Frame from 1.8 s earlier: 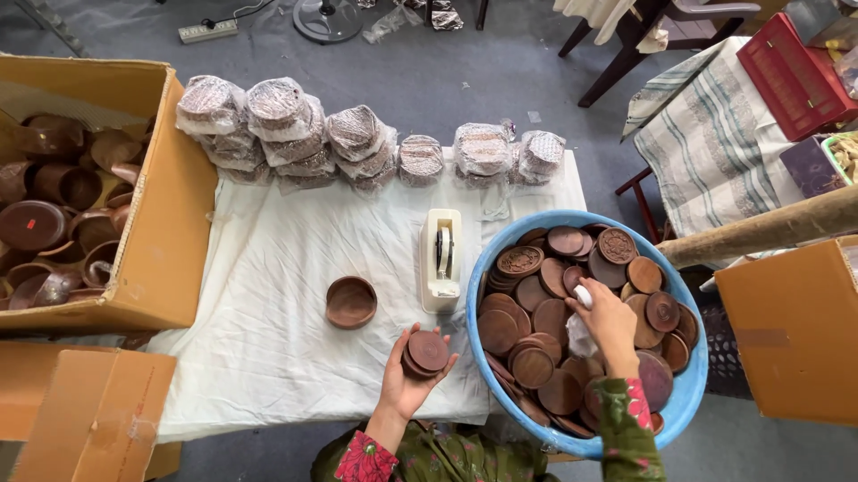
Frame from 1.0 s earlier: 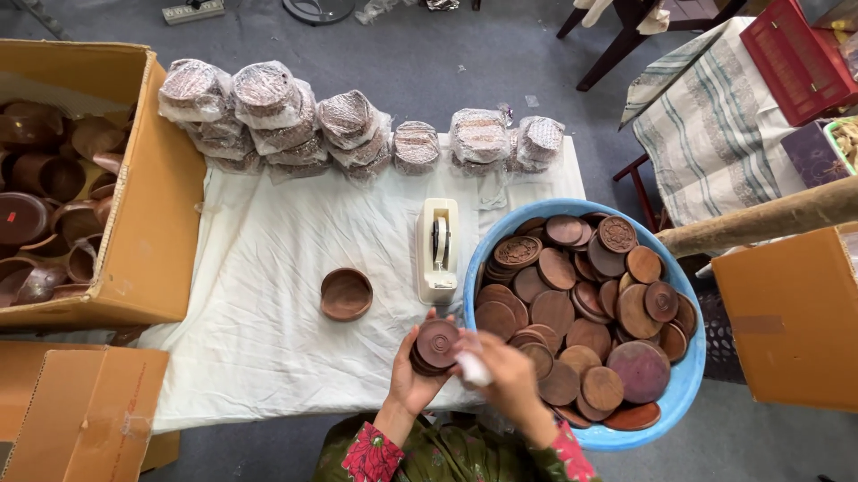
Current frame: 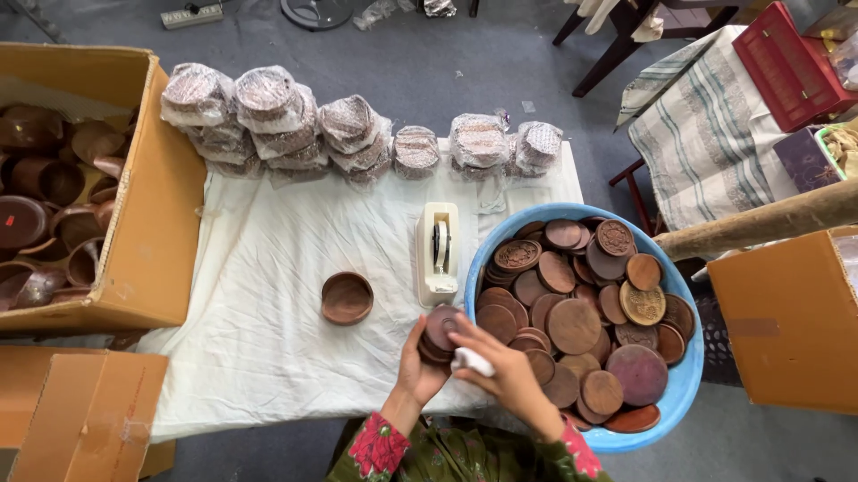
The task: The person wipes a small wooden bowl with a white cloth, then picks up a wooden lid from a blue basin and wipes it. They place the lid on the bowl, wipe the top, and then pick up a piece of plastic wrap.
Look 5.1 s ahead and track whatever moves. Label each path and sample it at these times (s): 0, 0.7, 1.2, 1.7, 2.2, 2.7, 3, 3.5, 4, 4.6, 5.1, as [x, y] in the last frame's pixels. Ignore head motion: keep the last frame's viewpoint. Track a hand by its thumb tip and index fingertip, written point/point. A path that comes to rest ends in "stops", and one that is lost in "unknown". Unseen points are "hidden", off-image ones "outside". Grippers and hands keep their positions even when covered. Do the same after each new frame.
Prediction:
white cloth: [471, 361] [601, 296] [413, 363] [372, 352] [334, 361] [340, 334] [352, 331] [350, 286] [318, 277] [357, 327] [328, 323]
brown wooden coaster: hidden hidden [394, 326] [293, 260] [271, 217] [251, 180] [258, 183] [319, 295] [315, 288] [335, 309] [305, 313]
dark ringed wooden coaster: [446, 328] [419, 324] [345, 311] [274, 299] [284, 293] [277, 293] stops
small stack of wooden coasters: [436, 347] [413, 345] [389, 350] [261, 301] [281, 297] stops
left hand: [420, 316]/[453, 310] [390, 315]/[421, 308] [367, 319]/[403, 313] [277, 292]/[267, 280] [301, 300]/[280, 259] [275, 208]/[254, 178] [275, 197]/[261, 184] [327, 292]/[332, 292] [299, 327]/[323, 276] [330, 299]/[334, 275] [304, 287]/[335, 275]
right hand: [469, 366]/[465, 327] [597, 281]/[609, 275] [402, 359]/[398, 338] [372, 334]/[377, 319] [332, 344]/[337, 330] [337, 322]/[342, 310] [350, 319]/[355, 310] [356, 306]/[365, 281] [340, 313]/[348, 284] [355, 302]/[362, 291] [321, 346]/[322, 304]

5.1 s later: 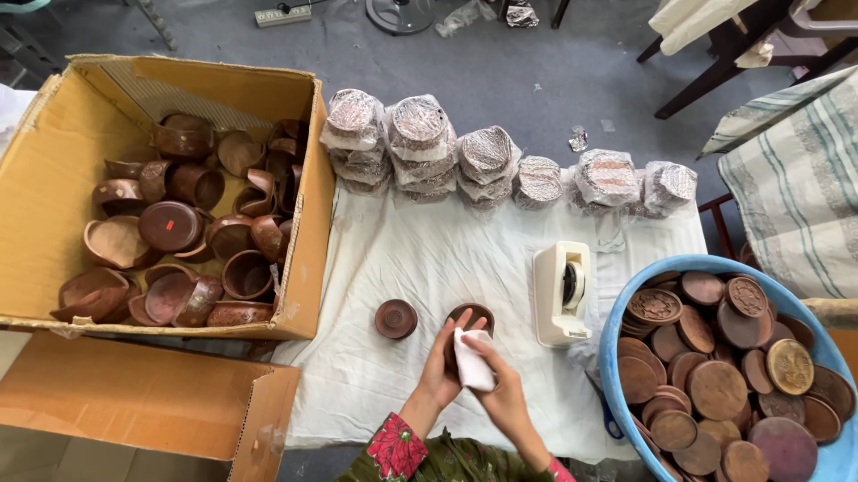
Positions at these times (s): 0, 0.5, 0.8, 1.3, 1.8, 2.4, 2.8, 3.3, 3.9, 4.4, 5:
white cloth: [473, 360] [496, 362] [475, 341] [472, 333] [475, 338] [496, 340] [442, 355] [464, 335] [483, 336] [482, 322] [495, 326]
left hand: [446, 321]/[471, 309] [458, 331]/[463, 316] [463, 335]/[487, 322] [457, 333]/[489, 315] [455, 338]/[470, 302] [447, 318]/[447, 295] [422, 312]/[458, 293] [435, 320]/[468, 297] [495, 356]/[470, 306] [455, 320]/[496, 314] [486, 351]/[491, 316]
right hand: [465, 382]/[468, 340] [516, 346]/[510, 324] [486, 341]/[489, 304] [483, 335]/[487, 300] [488, 337]/[483, 311] [489, 332]/[488, 317] [450, 366]/[447, 329] [474, 344]/[479, 307] [484, 336]/[472, 320] [482, 329]/[483, 300] [505, 318]/[490, 306]

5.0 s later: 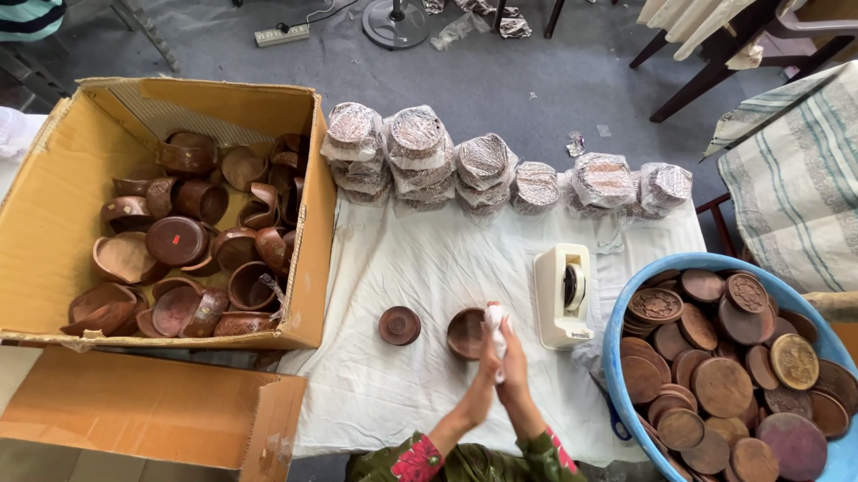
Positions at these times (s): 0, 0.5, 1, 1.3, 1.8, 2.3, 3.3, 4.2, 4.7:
white cloth: [496, 333] [492, 358] [491, 361] [473, 357] [498, 347] [492, 366] [504, 356] [537, 385] [525, 387]
brown wooden coaster: hidden hidden [468, 363] hidden hidden hidden hidden [475, 332] [468, 329]
left hand: [487, 358]/[491, 324] [495, 371]/[478, 317] [441, 326]/[470, 310] [445, 330]/[459, 304] [500, 369]/[487, 310] [493, 353]/[475, 308] [506, 367]/[483, 315] [484, 355]/[468, 309] [422, 341]/[403, 302]
right hand: [506, 326]/[490, 314] [498, 350]/[478, 345] [484, 351]/[480, 342] [474, 365]/[476, 328] [513, 350]/[484, 337] [490, 359]/[487, 351] [498, 355]/[490, 349] [544, 366]/[540, 361] [531, 368]/[524, 363]

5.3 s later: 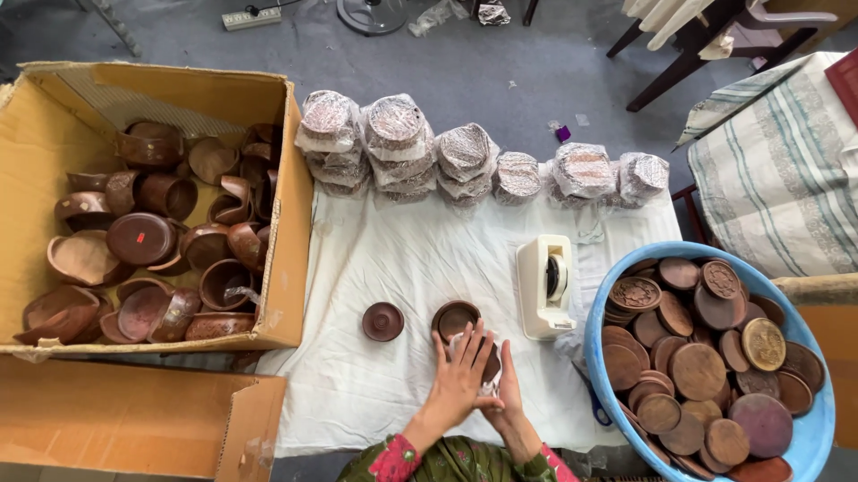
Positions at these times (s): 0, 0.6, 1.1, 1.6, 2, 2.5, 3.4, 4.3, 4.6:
white cloth: [488, 371] [481, 374] [447, 372] [474, 345] [488, 362] [483, 347] [487, 365] [465, 350] [476, 363]
dark ringed wooden coaster: [483, 360] [455, 368] hidden hidden hidden [476, 368] hidden hidden hidden
left hand: [498, 393]/[489, 331] [439, 325]/[466, 310] [425, 318]/[465, 304] [506, 378]/[486, 312] [506, 368]/[481, 314] [460, 325]/[470, 305] [509, 384]/[482, 316] [456, 343]/[444, 304] [470, 352]/[448, 308]
right hand: [502, 344]/[465, 339] [465, 366]/[461, 359] [454, 376]/[465, 334] [500, 342]/[481, 324] [489, 352]/[476, 344] [481, 354]/[479, 329] [485, 351]/[469, 346] [473, 354]/[457, 339] [472, 360]/[464, 350]

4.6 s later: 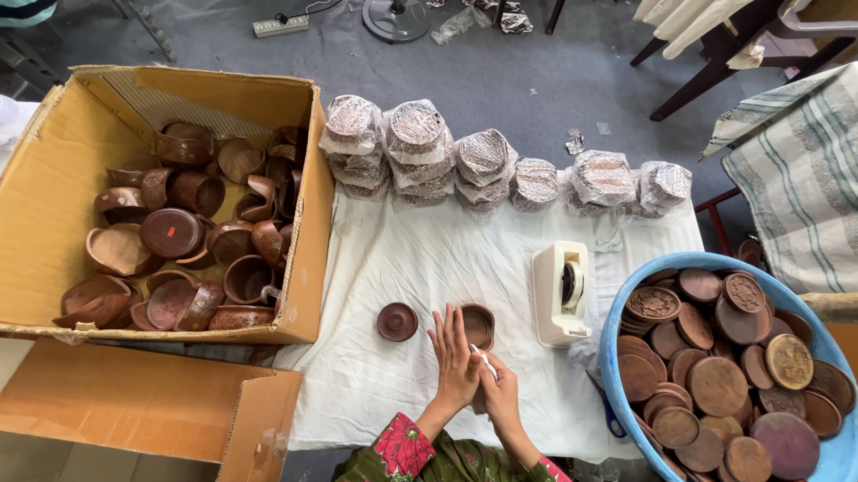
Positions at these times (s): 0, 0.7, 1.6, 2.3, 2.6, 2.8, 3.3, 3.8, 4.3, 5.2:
white cloth: [483, 364] [531, 379] [509, 382] [499, 352] [465, 362] [464, 349] [483, 371] [485, 355] [471, 351] [504, 357]
dark ringed wooden coaster: hidden [471, 357] [471, 326] stops
dark ringed wooden coaster: [397, 321] [397, 321] [399, 320] [468, 357] [467, 358] [467, 358] [465, 360] [463, 361] [469, 361] [478, 363]
left hand: [476, 352]/[455, 308] [464, 373]/[459, 361] [422, 339]/[390, 297] [442, 325]/[479, 317] [432, 331]/[472, 314] [443, 339]/[472, 321] [502, 385]/[476, 321] [436, 323]/[460, 310] [464, 350]/[457, 301] [456, 338]/[463, 320]
right hand: [479, 361]/[471, 351] [528, 361]/[533, 355] [511, 359]/[507, 353] [480, 348]/[487, 340] [451, 380]/[456, 340] [470, 363]/[472, 327] [486, 352]/[469, 350] [478, 358]/[483, 337] [476, 357]/[473, 328] [490, 346]/[489, 334]

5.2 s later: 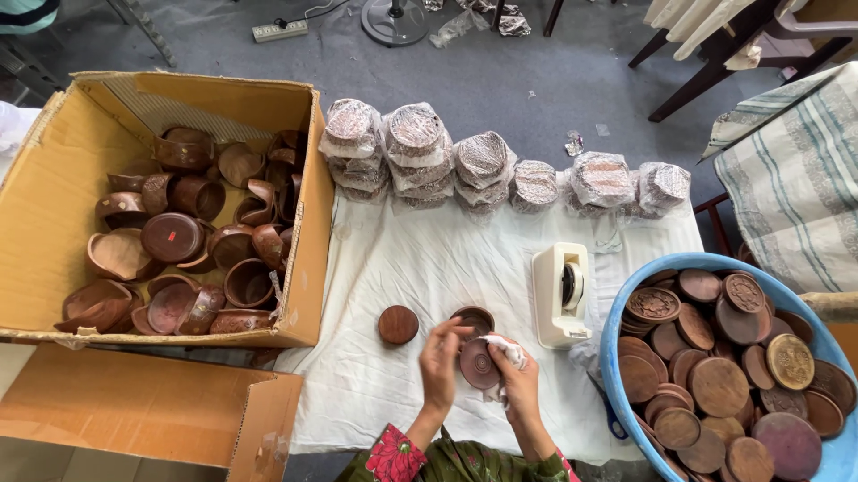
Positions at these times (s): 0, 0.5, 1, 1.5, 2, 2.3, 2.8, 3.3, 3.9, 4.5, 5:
white cloth: [505, 357] [489, 351] [467, 345] [484, 395] [516, 364] [534, 360] [516, 366] [494, 357] [497, 357] [509, 367] [492, 380]
dark ringed wooden coaster: [480, 363] [479, 366] [478, 368] [477, 371] [483, 357] [472, 329] [470, 326] stops
reddish-brown wooden coaster: [397, 324] [397, 324] [397, 324] [397, 324] [397, 324] [397, 324] [397, 324] [397, 324] [397, 324] [400, 321] [481, 351]
left hand: [457, 338]/[464, 321] [485, 353]/[475, 305] [510, 381]/[493, 319] [482, 344]/[467, 306] [476, 362]/[476, 356] [476, 358]/[471, 328] [480, 363]/[471, 335] [464, 345]/[445, 317] [458, 339]/[435, 318] [419, 334]/[394, 296] [489, 377]/[482, 319]
right hand: [492, 346]/[491, 334] [501, 354]/[479, 332] [507, 347]/[483, 332] [485, 359]/[474, 358] [500, 355]/[505, 357] [520, 352]/[525, 349] [506, 353]/[511, 340] [489, 342]/[500, 321] [490, 342]/[500, 321] [534, 342]/[515, 336] [494, 341]/[482, 333]

